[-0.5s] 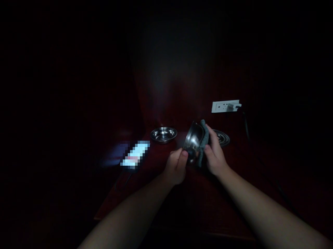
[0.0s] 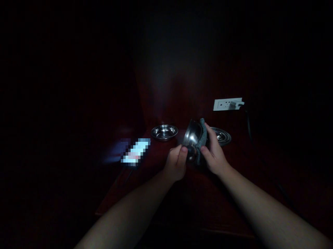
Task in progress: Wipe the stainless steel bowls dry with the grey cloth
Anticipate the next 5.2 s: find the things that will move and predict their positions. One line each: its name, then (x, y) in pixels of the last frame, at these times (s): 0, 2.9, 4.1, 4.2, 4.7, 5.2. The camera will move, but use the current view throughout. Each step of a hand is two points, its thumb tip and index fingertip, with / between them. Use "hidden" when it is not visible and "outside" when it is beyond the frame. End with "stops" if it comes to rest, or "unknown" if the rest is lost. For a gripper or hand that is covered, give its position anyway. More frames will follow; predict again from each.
deep stainless steel bowl: (194, 142) (201, 144) (189, 139) (185, 138) (193, 139) (199, 143)
grey cloth: (202, 139) (209, 140) (196, 143) (194, 144) (201, 149) (199, 145)
left hand: (185, 147)/(193, 156) (190, 151)/(199, 160) (182, 144)/(190, 152) (178, 142)/(189, 147) (183, 148)/(196, 154) (190, 153)/(198, 161)
right hand: (200, 147)/(206, 124) (215, 139)/(207, 127) (189, 156)/(197, 127) (188, 156)/(196, 127) (204, 140)/(202, 128) unknown

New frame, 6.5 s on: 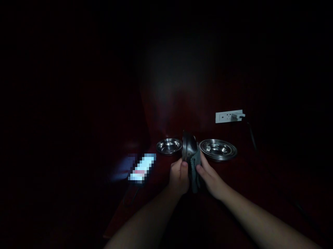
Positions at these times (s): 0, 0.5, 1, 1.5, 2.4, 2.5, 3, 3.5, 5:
deep stainless steel bowl: (190, 151) (197, 154) (194, 156) (189, 155) (191, 156) (191, 157) (192, 157) stops
grey cloth: (195, 169) (203, 165) (210, 162) (205, 156) (206, 157) stops
left hand: (185, 161)/(192, 168) (189, 166)/(200, 170) (181, 158)/(189, 167) (171, 150)/(180, 147) (172, 149)/(184, 147) stops

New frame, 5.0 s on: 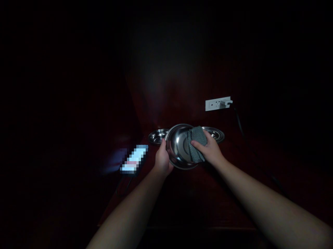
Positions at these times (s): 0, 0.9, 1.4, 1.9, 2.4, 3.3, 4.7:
deep stainless steel bowl: (184, 146) (184, 147) (186, 147) (191, 142) (185, 141) (182, 140) (178, 144)
grey cloth: (197, 142) (203, 138) (208, 134) (218, 132) (209, 134) (197, 147) (195, 146)
left hand: (165, 139)/(175, 137) (163, 139)/(173, 137) (161, 139)/(171, 136) (184, 150)/(189, 147) (186, 150)/(188, 142) (202, 173)/(205, 163) (170, 144)/(180, 147)
right hand: (191, 142)/(195, 131) (201, 132)/(199, 137) (204, 130)/(202, 132) (214, 127)/(214, 129) (207, 131)/(201, 131) (189, 155)/(191, 130) (191, 152)/(189, 134)

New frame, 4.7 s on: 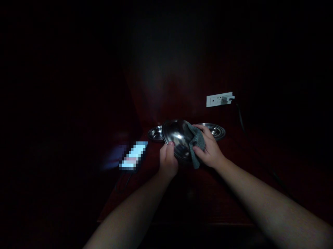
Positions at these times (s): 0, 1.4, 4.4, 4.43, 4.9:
deep stainless steel bowl: (178, 140) (174, 138) (185, 135) stops
grey cloth: (196, 142) (188, 145) hidden hidden (200, 136)
left hand: (171, 140)/(181, 143) (164, 138)/(174, 141) (187, 153)/(191, 159) (186, 153)/(191, 158) (184, 148)/(191, 151)
right hand: (191, 148)/(190, 130) (185, 160)/(187, 128) unknown

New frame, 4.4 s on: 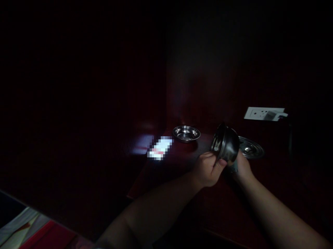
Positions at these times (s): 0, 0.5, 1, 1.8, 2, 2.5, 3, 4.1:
deep stainless steel bowl: (225, 144) (224, 142) (230, 146) (232, 146) (230, 146) (227, 148) stops
grey cloth: hidden (238, 149) (245, 144) (250, 140) (247, 141) (242, 144) (239, 143) (239, 144)
left hand: (226, 162)/(225, 168) (223, 157)/(226, 161) (226, 162)/(222, 169) (228, 164)/(227, 171) (227, 161)/(225, 169) (224, 158)/(220, 168) (223, 157)/(221, 167) (223, 156)/(223, 166)

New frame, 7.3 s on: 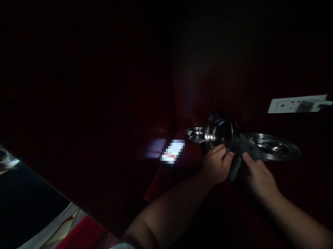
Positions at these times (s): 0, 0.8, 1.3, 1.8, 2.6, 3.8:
deep stainless steel bowl: (222, 134) (233, 144) (242, 147) (246, 150) (244, 148) (227, 131)
grey cloth: (243, 154) (255, 142) (261, 141) (265, 141) (265, 145) hidden
left hand: (233, 153)/(238, 148) (237, 157)/(231, 169) (238, 159)/(235, 171) (238, 160)/(237, 171) (229, 153)/(229, 167) (229, 147)/(236, 141)
right hand: (243, 154)/(236, 149) (248, 151)/(252, 130) (257, 144)/(251, 135) (266, 139)/(252, 141) (266, 138)/(252, 142) unknown

